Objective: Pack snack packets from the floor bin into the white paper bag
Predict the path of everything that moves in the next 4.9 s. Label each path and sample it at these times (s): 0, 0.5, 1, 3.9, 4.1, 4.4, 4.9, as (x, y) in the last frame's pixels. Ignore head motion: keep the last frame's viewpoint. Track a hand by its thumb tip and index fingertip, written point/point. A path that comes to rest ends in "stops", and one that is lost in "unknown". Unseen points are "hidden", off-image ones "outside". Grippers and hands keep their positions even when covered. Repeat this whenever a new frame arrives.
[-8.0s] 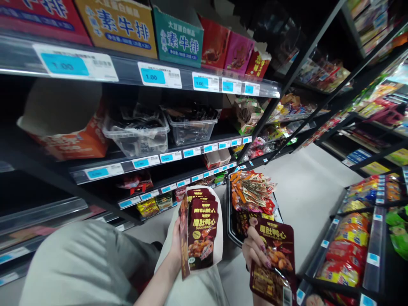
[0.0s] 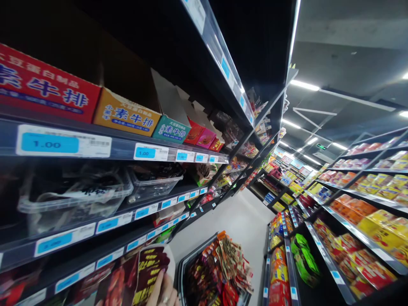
maroon duck heart snack packet: hidden (148, 299) outside hidden hidden hidden hidden

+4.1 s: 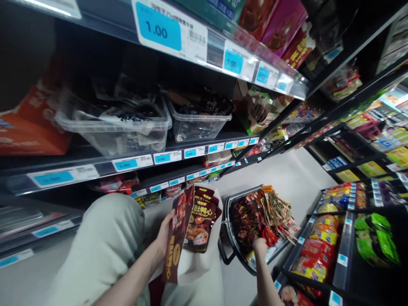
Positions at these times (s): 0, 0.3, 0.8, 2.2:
maroon duck heart snack packet: (200, 228) (203, 228) (195, 236) (256, 238)
right hand: (257, 229)/(260, 238) (233, 236)/(234, 233) (200, 232)/(204, 237) (262, 243)/(261, 245)

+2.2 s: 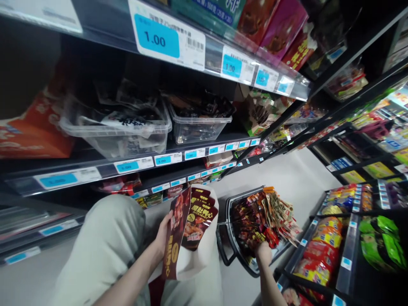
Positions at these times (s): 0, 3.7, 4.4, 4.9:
right hand: (262, 245)/(262, 246) (269, 255)/(273, 261) (264, 256)/(269, 267) (259, 252)/(260, 257)

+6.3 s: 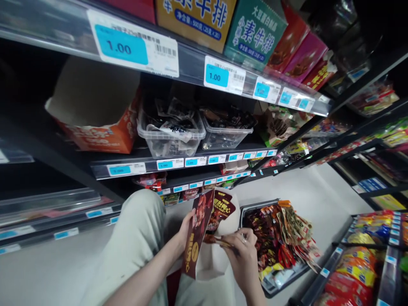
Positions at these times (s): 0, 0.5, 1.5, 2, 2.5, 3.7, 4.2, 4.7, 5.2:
maroon duck heart snack packet: (220, 241) (322, 290) (279, 266) (270, 260) hidden hidden hidden hidden hidden
maroon duck heart snack packet: (219, 212) (212, 216) (209, 218) (209, 217) (224, 218) (305, 280) (272, 264) (268, 257) hidden
maroon duck heart snack packet: hidden hidden hidden hidden hidden (212, 223) (210, 224) (213, 223) (224, 206)
left hand: (198, 211)/(211, 214) (196, 210)/(209, 210) (197, 213)/(204, 209) (196, 213)/(204, 207) (200, 215)/(211, 217) (198, 213)/(208, 214) (197, 215)/(206, 216) (198, 214)/(209, 215) (199, 213)/(209, 214)
right hand: (225, 244)/(223, 244) (304, 257)/(300, 259) unknown

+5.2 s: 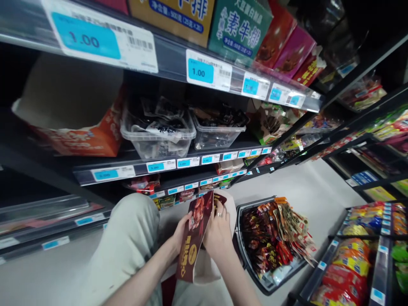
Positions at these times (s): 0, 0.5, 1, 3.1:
maroon duck heart snack packet: (218, 207) (225, 217) (235, 231) (270, 260)
left hand: (194, 215)/(204, 215) (200, 216)/(207, 228) (194, 211)/(207, 215) (195, 214)/(205, 214)
right hand: (206, 221)/(209, 200) (210, 223)/(210, 209) (251, 228)/(247, 227) (277, 265)/(277, 270)

